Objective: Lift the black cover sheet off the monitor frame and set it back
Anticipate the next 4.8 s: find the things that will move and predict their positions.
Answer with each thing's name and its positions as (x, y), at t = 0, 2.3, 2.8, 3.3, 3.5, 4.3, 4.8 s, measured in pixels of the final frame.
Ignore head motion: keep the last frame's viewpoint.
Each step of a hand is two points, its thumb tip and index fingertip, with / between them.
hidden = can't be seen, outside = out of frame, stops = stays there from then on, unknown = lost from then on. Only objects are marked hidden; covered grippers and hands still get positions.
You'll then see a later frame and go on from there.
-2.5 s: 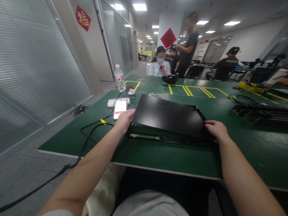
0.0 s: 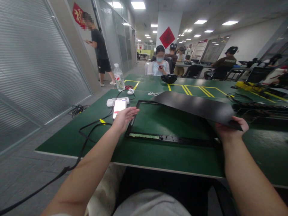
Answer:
black cover sheet: (198, 107) (223, 111) (222, 110) (206, 105) (198, 105) (178, 110) (167, 109)
left hand: (132, 107)/(136, 109) (144, 120)/(143, 119) (144, 120)/(143, 119) (142, 117)/(141, 114) (137, 110)/(136, 109) (131, 108)/(135, 104) (125, 107)/(128, 99)
right hand: (231, 117)/(229, 114) (217, 120)/(223, 118) (221, 117)/(227, 114) (229, 116)/(234, 113) (230, 116)/(234, 111) (223, 118)/(217, 110) (211, 118)/(206, 113)

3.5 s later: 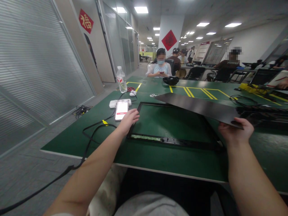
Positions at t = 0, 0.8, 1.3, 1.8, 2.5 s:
black cover sheet: (200, 107) (180, 112) (169, 111) (165, 110) (168, 115)
left hand: (139, 111)/(138, 111) (133, 109)/(138, 106) (128, 108)/(130, 101) (126, 109)/(129, 100) (133, 112)/(136, 103)
right hand: (234, 119)/(237, 114) (226, 120)/(220, 112) (213, 120)/(208, 116) (213, 120)/(211, 117) (212, 122)/(211, 119)

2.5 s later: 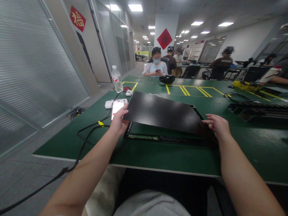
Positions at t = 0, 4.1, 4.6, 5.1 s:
left hand: (129, 112)/(132, 103) (135, 118)/(135, 110) stops

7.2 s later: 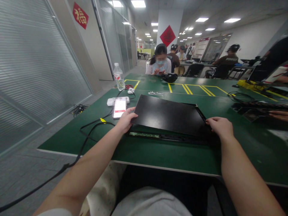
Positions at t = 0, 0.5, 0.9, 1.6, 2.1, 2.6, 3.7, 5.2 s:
left hand: (138, 116)/(138, 108) (138, 113)/(138, 108) (138, 118)/(137, 115) (138, 121)/(138, 118) (138, 122)/(137, 118) (138, 122)/(137, 118) (141, 124)/(139, 116) (138, 132)/(140, 122)

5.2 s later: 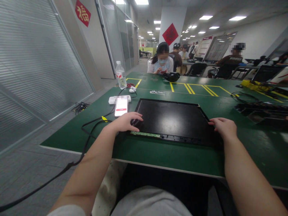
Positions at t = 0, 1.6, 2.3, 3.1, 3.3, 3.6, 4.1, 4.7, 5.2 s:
left hand: (140, 131)/(142, 121) (138, 119)/(139, 116) (132, 119)/(138, 114) (136, 116)/(137, 110) (137, 116)/(137, 110) (136, 115)/(135, 109) (137, 112)/(133, 108) (137, 112)/(134, 107) (139, 113)/(135, 107)

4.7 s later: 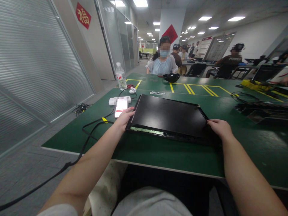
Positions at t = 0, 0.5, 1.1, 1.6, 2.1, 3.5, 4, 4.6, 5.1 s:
black cover sheet: (171, 116) (171, 115) (171, 114) (171, 113) (171, 115) (170, 113) (172, 107) (187, 109) (220, 106)
left hand: (137, 112)/(134, 108) (139, 113)/(135, 108) (141, 110)/(139, 109) (142, 112)/(141, 110) (139, 114)/(141, 106) (141, 111)/(140, 108) (134, 107)/(135, 103) (131, 105)/(136, 109) (144, 122)/(143, 116)
right hand: (208, 123)/(206, 123) (208, 123)/(206, 123) (208, 123)/(206, 123) (208, 123)/(206, 123) (208, 123)/(206, 123) (207, 121)/(205, 120) (215, 114)/(210, 116) (229, 116)/(227, 114) (235, 116)/(240, 116)

